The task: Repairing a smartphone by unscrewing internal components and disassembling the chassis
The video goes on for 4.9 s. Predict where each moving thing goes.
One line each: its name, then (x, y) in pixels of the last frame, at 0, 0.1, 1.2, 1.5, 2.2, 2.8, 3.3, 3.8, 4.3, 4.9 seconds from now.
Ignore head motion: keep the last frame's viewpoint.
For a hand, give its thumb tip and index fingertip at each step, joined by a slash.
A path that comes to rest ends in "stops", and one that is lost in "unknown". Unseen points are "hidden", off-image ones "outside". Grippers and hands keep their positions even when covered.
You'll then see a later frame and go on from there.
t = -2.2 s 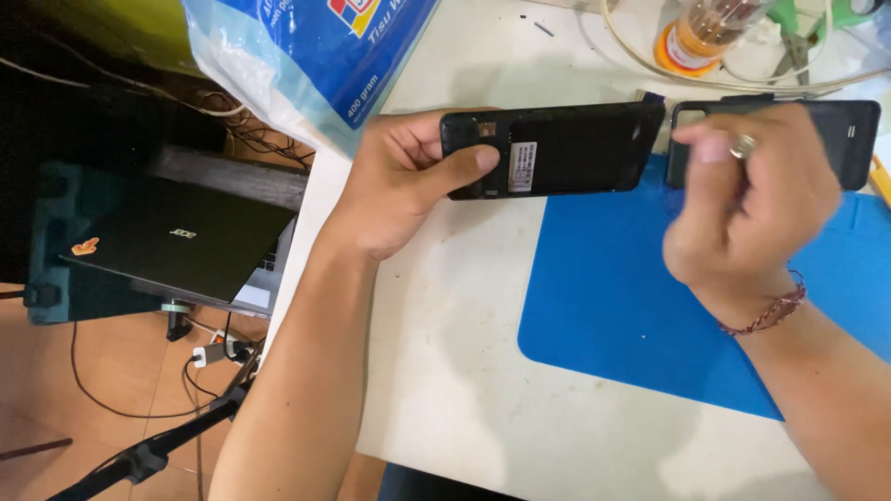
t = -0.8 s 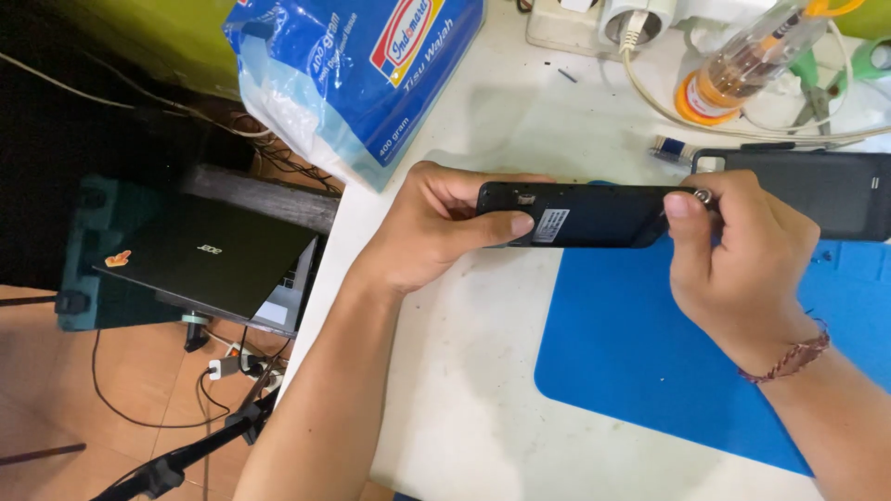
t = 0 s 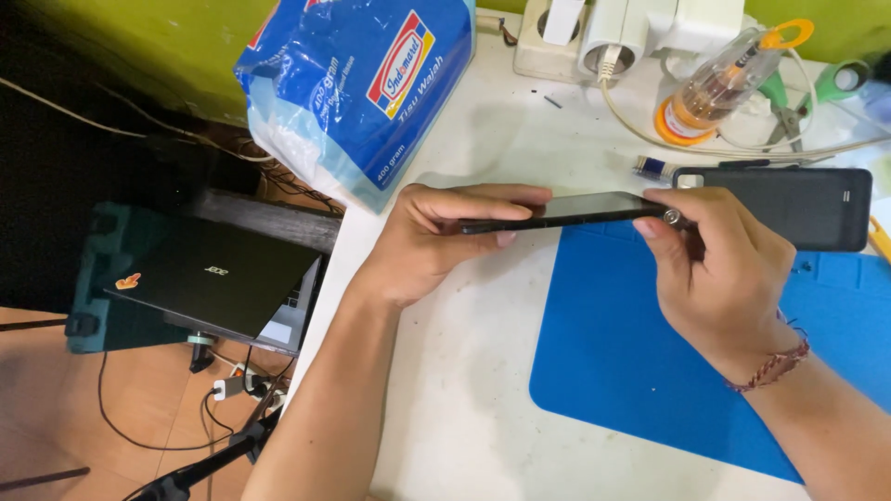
black smartphone with back cover off: (568, 213) (569, 213) (568, 228) (558, 212) (562, 205) (576, 236) (657, 294) (669, 306) (682, 335) (692, 343)
small silver precision screwdriver: (674, 218) (672, 218) (696, 227) (670, 236) (667, 224) (684, 222) (777, 301) (780, 333) (795, 356) outside
left hand: (513, 242)/(527, 210) (512, 244)/(526, 212) (516, 229)/(524, 213) (500, 204)/(514, 204) (509, 213)/(522, 201) (533, 246)/(538, 219) (600, 353)/(622, 254) (605, 319)/(626, 265) (626, 368)/(639, 294) (623, 385)/(635, 285)
right hand: (640, 219)/(653, 192) (641, 218)/(654, 195) (666, 214)/(671, 213) (632, 227)/(654, 216) (627, 215)/(657, 204) (644, 209)/(665, 206) (735, 298)/(761, 308) (730, 322)/(777, 337) (754, 356)/(780, 313) outside/(852, 308)

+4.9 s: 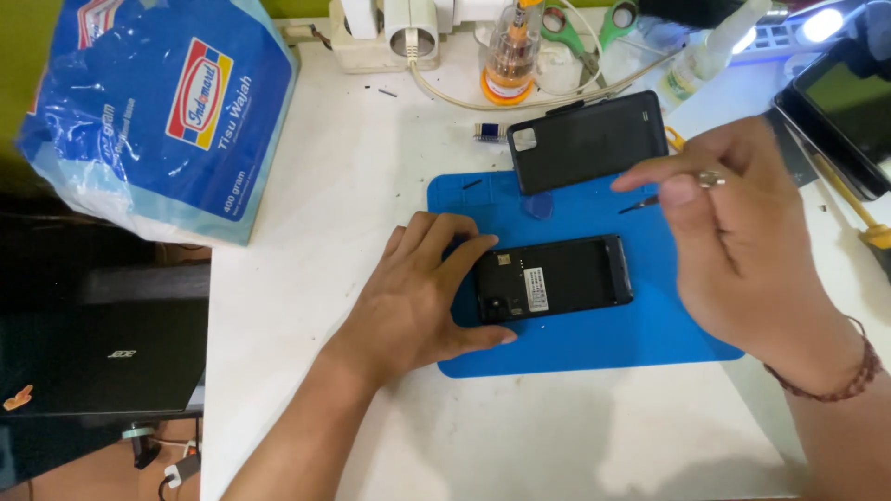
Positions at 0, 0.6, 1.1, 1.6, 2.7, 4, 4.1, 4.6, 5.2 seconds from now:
small silver precision screwdriver: (671, 195) (531, 215) (531, 220) (521, 220) (500, 230) (502, 231) (507, 226) (502, 229) (500, 229)
left hand: (512, 334)/(494, 243) (496, 329)/(477, 251) stops
right hand: (666, 181)/(647, 210) (524, 208)/(517, 223) (501, 234)/(514, 229) (492, 231)/(497, 231) (501, 232)/(489, 207) (503, 228)/(505, 214) (509, 220)/(506, 197) (512, 224)/(495, 194) (506, 226)/(498, 200)

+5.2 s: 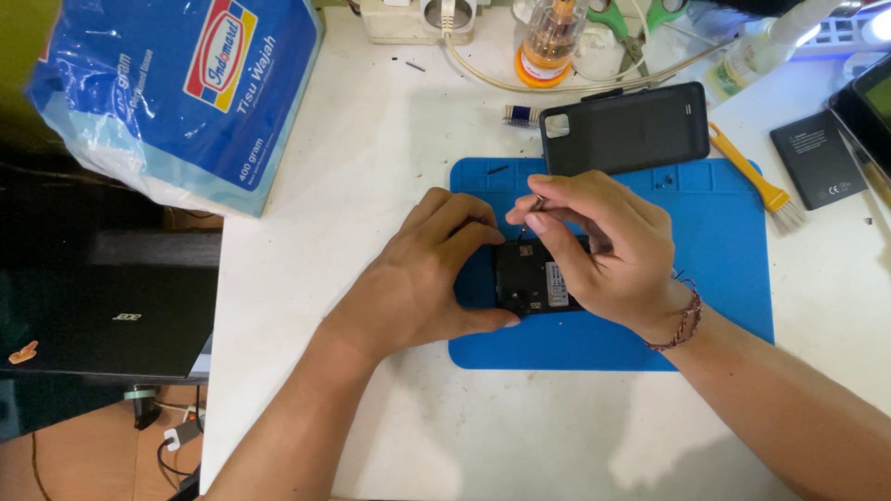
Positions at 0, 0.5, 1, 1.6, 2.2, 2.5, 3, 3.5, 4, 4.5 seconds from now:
small silver precision screwdriver: (530, 217) (534, 216) (530, 221) (531, 219) (529, 220) (529, 221) (530, 219) (535, 215) (542, 215) (614, 156)
left hand: (515, 324)/(498, 243) (513, 324)/(499, 243) (516, 323)/(500, 243) (516, 323)/(500, 245) (518, 323)/(498, 244) (519, 324)/(499, 244) (520, 324)/(500, 244) (522, 329)/(502, 243) (524, 284)/(511, 234) (507, 249)/(501, 251)
right hand: (536, 215)/(531, 186) (542, 211)/(541, 189) (515, 222)/(531, 204) (534, 217)/(531, 194) (526, 220)/(524, 205) (531, 221)/(527, 197) (537, 216)/(529, 186) (548, 213)/(531, 175) (559, 212)/(556, 178) (633, 144)/(653, 100)

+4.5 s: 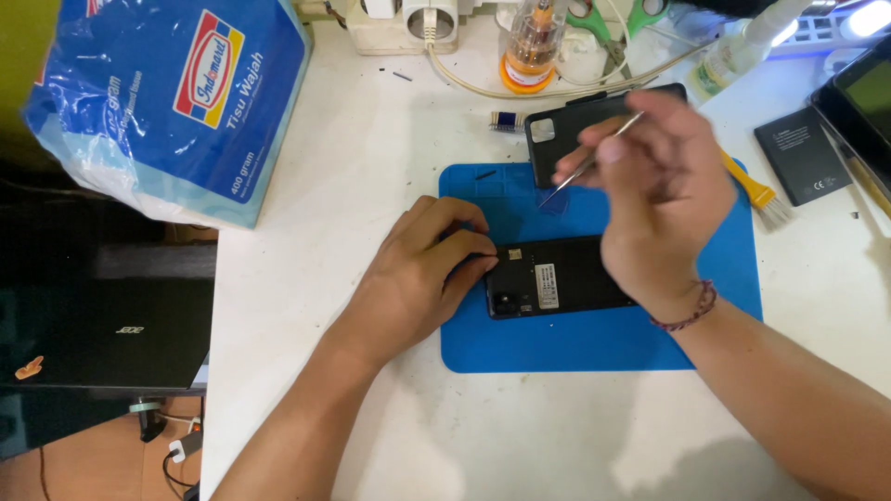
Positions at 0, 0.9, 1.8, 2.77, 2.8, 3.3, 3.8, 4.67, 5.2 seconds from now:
small silver precision screwdriver: (592, 159) (777, 126) hidden (668, 182) (660, 185) (740, 164) (625, 204) (627, 213) (626, 215)
left hand: (492, 253)/(486, 254) (625, 167)/(640, 180) (530, 216)/(518, 192) (545, 235)/(531, 209) (544, 235)/(531, 208) (535, 334)/(522, 233) (574, 319)/(556, 236) (574, 318)/(542, 238) (572, 316)/(540, 240)
right hand: (609, 147)/(627, 103) (825, 108)/(827, 72) (771, 86)/(725, 148) (657, 196)/(679, 198) (657, 195)/(670, 193) (721, 163)/(735, 188) (631, 197)/(609, 204) (619, 204)/(609, 216) (615, 208)/(609, 218)

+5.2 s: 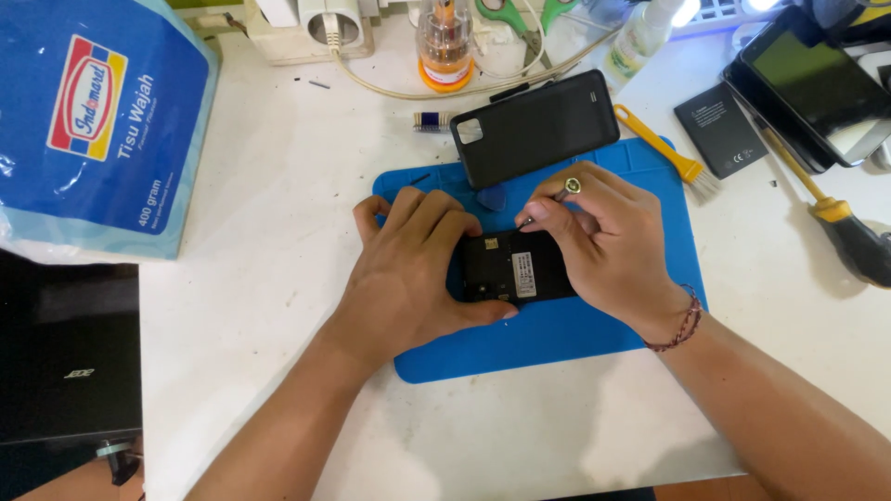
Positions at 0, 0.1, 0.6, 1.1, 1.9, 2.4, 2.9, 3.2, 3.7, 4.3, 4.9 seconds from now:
small silver precision screwdriver: (546, 207) (545, 209) (534, 208) (533, 205) (523, 211) (525, 214) (525, 217) (524, 217) (533, 215) (534, 212) (538, 206)
left hand: (512, 312)/(470, 240) (512, 312)/(470, 243) (515, 312)/(472, 241) (516, 309)/(471, 240) (516, 312)/(469, 243) (518, 309)/(467, 243) (516, 309)/(471, 243) (517, 311)/(471, 242) (516, 295)/(472, 245) (517, 298)/(471, 245) (514, 286)/(471, 242)
right hand: (533, 202)/(532, 212) (529, 202)/(530, 214) (511, 222)/(545, 189) (516, 212)/(552, 182) (526, 209)/(525, 188) (542, 204)/(532, 179) (530, 211)/(533, 202) (528, 208)/(531, 199) (545, 201)/(554, 191) (541, 203)/(546, 186) (564, 195)/(559, 173)

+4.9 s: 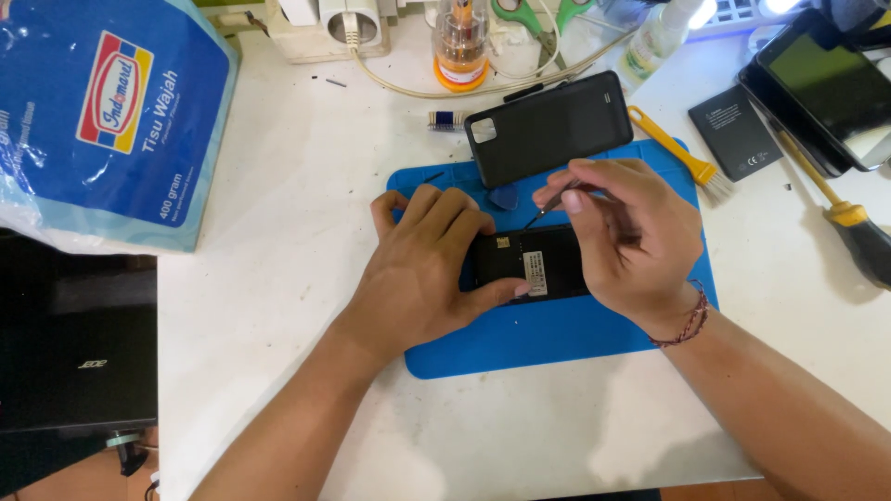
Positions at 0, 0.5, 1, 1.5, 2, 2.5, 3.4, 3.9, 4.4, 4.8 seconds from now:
small silver precision screwdriver: (551, 203) (546, 206) (577, 196) (710, 141) (721, 125) (684, 144) (558, 232) (542, 232) (533, 238) (527, 245)
left hand: (526, 283)/(484, 239) (512, 239)/(510, 219) (529, 234)/(528, 238) (576, 183)/(581, 201) (600, 155)/(627, 146) (505, 276)/(480, 211) (508, 316)/(484, 234) stops
right hand: (578, 193)/(574, 171) (561, 190)/(556, 173) (598, 181)/(603, 152) (745, 117)/(756, 81) (742, 116)/(753, 73) (679, 136)/(636, 138) (548, 230)/(549, 233) (521, 241)/(553, 213) (540, 234)/(536, 216) (532, 243)/(531, 232)

